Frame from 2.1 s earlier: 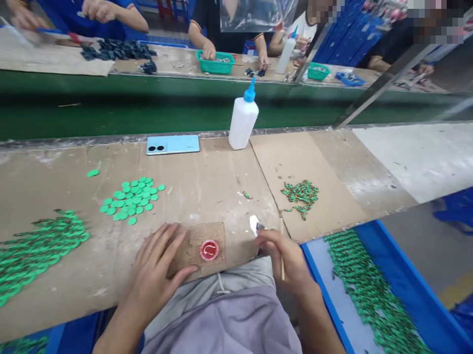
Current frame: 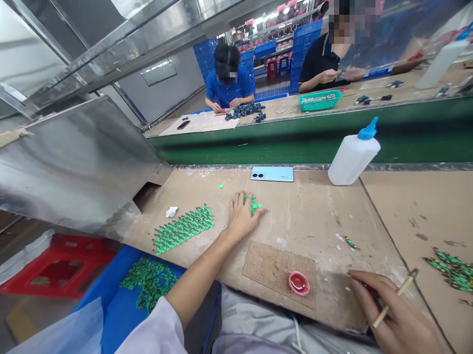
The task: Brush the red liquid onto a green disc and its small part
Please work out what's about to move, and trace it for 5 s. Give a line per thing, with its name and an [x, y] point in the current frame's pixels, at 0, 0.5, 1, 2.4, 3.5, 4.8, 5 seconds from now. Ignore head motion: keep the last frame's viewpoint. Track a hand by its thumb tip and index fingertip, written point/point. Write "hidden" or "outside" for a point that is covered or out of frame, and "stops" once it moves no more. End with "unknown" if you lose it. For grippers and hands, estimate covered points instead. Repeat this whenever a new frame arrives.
thin wooden brush: [395, 298] [389, 299] [425, 321] [380, 303] [386, 303] [366, 287] [347, 285]
pile of green discs: [250, 204] [283, 212] [287, 212] [291, 218] [282, 218] stops
left hand: [261, 208]/[252, 195] [294, 215]/[295, 205] [308, 235]/[297, 200] [286, 214]/[295, 208] [298, 210]/[301, 214] [283, 286]/[287, 274] [283, 289]/[286, 278]
right hand: [355, 290]/[348, 278] [354, 284]/[347, 275] [367, 303]/[364, 294] [337, 286]/[336, 283] [344, 286]/[339, 285] [343, 277]/[332, 283] [326, 276]/[316, 281]

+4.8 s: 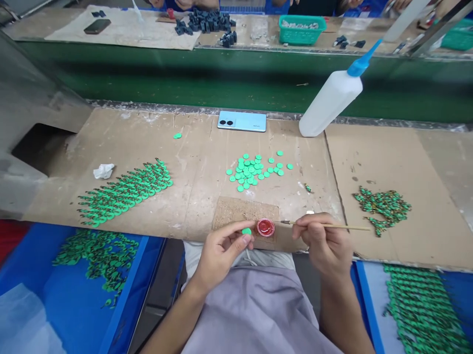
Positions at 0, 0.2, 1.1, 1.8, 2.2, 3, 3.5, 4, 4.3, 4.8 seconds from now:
thin wooden brush: [325, 225] [310, 226] [292, 221] [286, 222] [286, 223] [307, 227] [300, 226] [296, 224] [298, 226] [314, 257]
green disc: [246, 232] [245, 234] [250, 239] [246, 239] [247, 243] [249, 246] [245, 240] [250, 242] [251, 246] [256, 249]
left hand: [252, 236]/[255, 225] [252, 238]/[254, 228] [258, 245]/[257, 235] [248, 241]/[252, 238] [252, 248]/[254, 241] [253, 246]/[251, 245] [252, 241]/[252, 235] [261, 251]/[256, 235] [263, 254]/[257, 242] [260, 256]/[262, 245]
right hand: [308, 220]/[295, 226] [294, 222]/[282, 226] [272, 219]/[269, 232] [269, 220]/[265, 231] [268, 221]/[266, 232] [289, 223]/[281, 229] [283, 223]/[277, 229] [278, 222]/[273, 230] [280, 223]/[275, 230] [286, 256]/[277, 259]

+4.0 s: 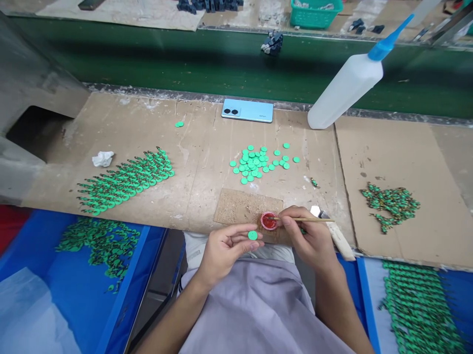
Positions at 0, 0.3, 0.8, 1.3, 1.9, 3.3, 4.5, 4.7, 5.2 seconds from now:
thin wooden brush: [302, 218] [304, 220] [322, 252] [298, 222] [314, 245] [292, 276] [307, 276] [295, 281] [301, 258]
green disc: [253, 235] [254, 239] [259, 242] [251, 234] [256, 241] [257, 246] [255, 248] [257, 249] [263, 258]
left hand: [264, 244]/[259, 228] [266, 247]/[260, 235] [263, 249]/[265, 238] [253, 238]/[256, 231] [261, 245]/[262, 236] [260, 245]/[264, 244] [263, 249]/[261, 246] [260, 249]/[262, 248] [265, 257]/[272, 257]
right hand: [283, 216]/[277, 223] [285, 216]/[279, 224] [291, 250]/[282, 252] [282, 217]/[274, 225] [296, 242]/[284, 242] [262, 261]/[267, 267] [268, 268]/[276, 275] [262, 266]/[273, 282] [266, 262]/[274, 269]

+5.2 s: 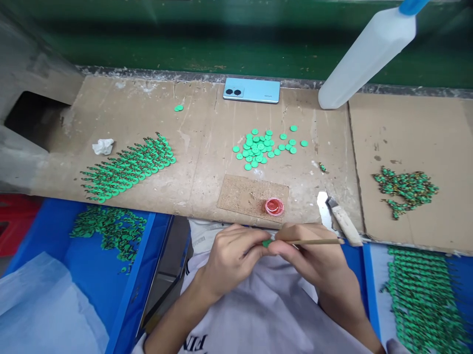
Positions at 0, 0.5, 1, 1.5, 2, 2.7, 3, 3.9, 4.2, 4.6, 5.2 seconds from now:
thin wooden brush: [307, 242] [391, 254] [336, 205] [335, 219] [318, 239] [315, 239] [313, 243] [308, 249] [308, 248] [310, 250] [307, 244]
green disc: [267, 243] [258, 233] [252, 221] [257, 220] [271, 238] [270, 246] [271, 255] [271, 272] [272, 274] [273, 275] [269, 269]
small green and brown figurine: hidden [339, 249] [317, 202] [300, 207] [283, 236] [279, 239] [279, 247] [278, 263] [276, 263] [279, 265] [275, 258]
left hand: [269, 242]/[276, 242] [271, 241]/[262, 230] [253, 217]/[256, 213] [265, 225]/[263, 214] [276, 250]/[276, 234] [278, 260]/[277, 240] [279, 263]/[273, 252] [272, 273]/[260, 274] [272, 273]/[256, 275] [273, 273]/[257, 275] [269, 259]/[254, 276]
right hand: [270, 246]/[279, 253] [367, 245]/[334, 236] [318, 208]/[329, 201] [300, 210]/[305, 208] [287, 238]/[283, 235] [283, 245]/[283, 243] [286, 252]/[285, 251] [282, 267]/[280, 267] [282, 272]/[282, 265] [285, 270]/[283, 266] [279, 262]/[279, 252]

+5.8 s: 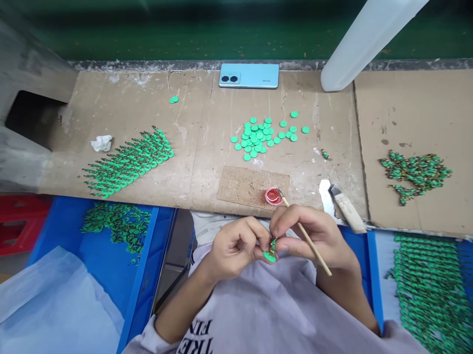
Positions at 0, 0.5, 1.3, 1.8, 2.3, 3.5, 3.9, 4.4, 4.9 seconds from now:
thin wooden brush: [305, 232] [304, 231] [299, 231] [304, 238] [297, 228] [290, 223] stops
green disc: [269, 257] [270, 253] [267, 256] [269, 258] [271, 261] [261, 248] stops
small green and brown figurine: [273, 246] [273, 243] [270, 245] [272, 247] [275, 250] [263, 238] stops
left hand: [270, 257]/[249, 259] [270, 255]/[241, 254] [266, 251]/[239, 257] [265, 250]/[241, 253] [270, 258]/[240, 256] [263, 253]/[249, 250] [263, 252]/[253, 251] [261, 249]/[247, 253] [256, 243]/[237, 255]
right hand: [276, 250]/[278, 241] [275, 244]/[279, 238] [275, 248]/[277, 240] [275, 245]/[280, 242] [274, 244]/[279, 244] [259, 232]/[266, 229] [257, 232]/[265, 229] [256, 229]/[265, 227] [258, 235]/[267, 232]

